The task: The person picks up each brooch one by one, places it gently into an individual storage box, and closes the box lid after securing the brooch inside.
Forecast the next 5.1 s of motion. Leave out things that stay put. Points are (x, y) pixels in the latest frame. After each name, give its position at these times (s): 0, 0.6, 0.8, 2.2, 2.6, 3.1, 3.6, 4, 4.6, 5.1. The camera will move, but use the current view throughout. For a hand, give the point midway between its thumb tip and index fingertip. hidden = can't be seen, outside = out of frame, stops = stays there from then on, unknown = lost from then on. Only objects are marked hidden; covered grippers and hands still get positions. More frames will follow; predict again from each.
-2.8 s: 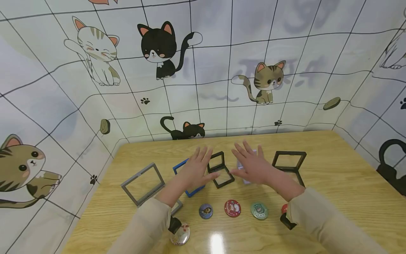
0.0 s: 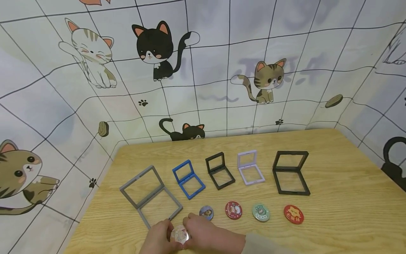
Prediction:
cream-white round brooch: (181, 236) (181, 237) (180, 237) (173, 227) (170, 223) (165, 217) (161, 211) (160, 208) stops
left hand: (180, 240) (179, 237) (178, 236) (168, 227) (164, 222) (161, 217) (157, 211) (156, 209) stops
right hand: (187, 240) (188, 237) (189, 236) (182, 225) (179, 221) (175, 213) (172, 208) (171, 206) stops

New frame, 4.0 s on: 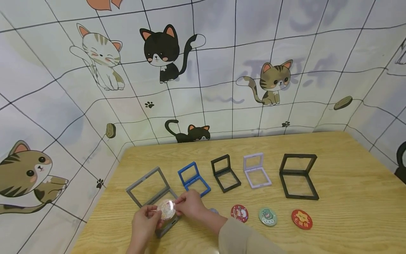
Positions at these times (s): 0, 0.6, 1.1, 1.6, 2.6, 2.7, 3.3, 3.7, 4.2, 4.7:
left hand: (161, 211) (160, 211) (159, 211) (159, 211) (161, 211) (161, 211) (161, 212) (151, 213) (133, 204) (134, 194)
right hand: (176, 208) (175, 206) (175, 206) (175, 207) (176, 207) (176, 208) (176, 207) (179, 209) (186, 211) (187, 212)

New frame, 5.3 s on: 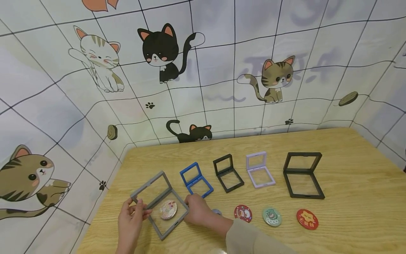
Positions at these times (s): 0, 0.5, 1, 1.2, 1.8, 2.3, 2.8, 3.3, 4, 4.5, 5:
gray hinged storage box: (159, 202) (161, 205) (163, 206) (163, 207) (165, 210) stops
left hand: (141, 198) (148, 206) (150, 208) (150, 209) (153, 213) (155, 215) (155, 213) (154, 215) (155, 218) (158, 221) (157, 222)

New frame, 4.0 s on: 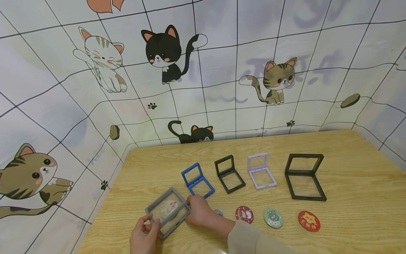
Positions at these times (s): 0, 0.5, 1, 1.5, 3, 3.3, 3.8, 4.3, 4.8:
left hand: (156, 218) (159, 221) (159, 223) (160, 223) (161, 222) (162, 223) (189, 224) (213, 219) (216, 220)
right hand: (190, 213) (188, 212) (188, 213) (189, 213) (190, 214) (195, 215) (211, 207) (218, 210) (219, 214)

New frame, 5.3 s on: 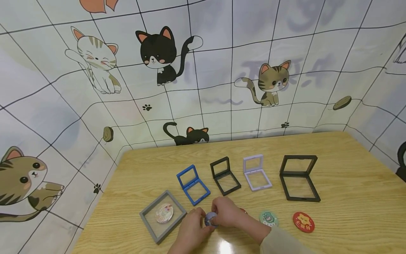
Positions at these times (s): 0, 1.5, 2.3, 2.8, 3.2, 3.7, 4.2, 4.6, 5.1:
small blue round brooch: (211, 219) (206, 212) (202, 207) (201, 205) (200, 202) (199, 197) (197, 195) (197, 191) (197, 190)
left hand: (212, 224) (206, 210) (203, 204) (202, 203) (200, 201) (197, 195) (196, 193) (195, 189) (195, 188)
right hand: (215, 219) (209, 212) (206, 205) (207, 204) (206, 201) (205, 196) (203, 195) (203, 190) (202, 189)

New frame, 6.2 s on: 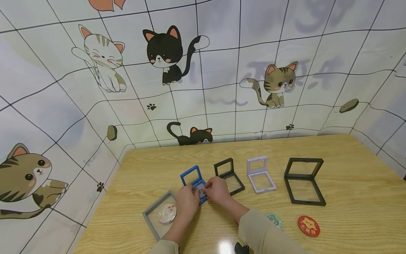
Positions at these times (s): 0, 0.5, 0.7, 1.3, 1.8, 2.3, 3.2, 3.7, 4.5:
blue hinged storage box: (195, 185) (195, 185) (195, 185) (195, 185) (195, 185) (197, 185) (197, 187) (199, 189) (201, 192)
left hand: (199, 191) (199, 191) (199, 191) (198, 192) (191, 184) (190, 179) (192, 182) (194, 186) (198, 189)

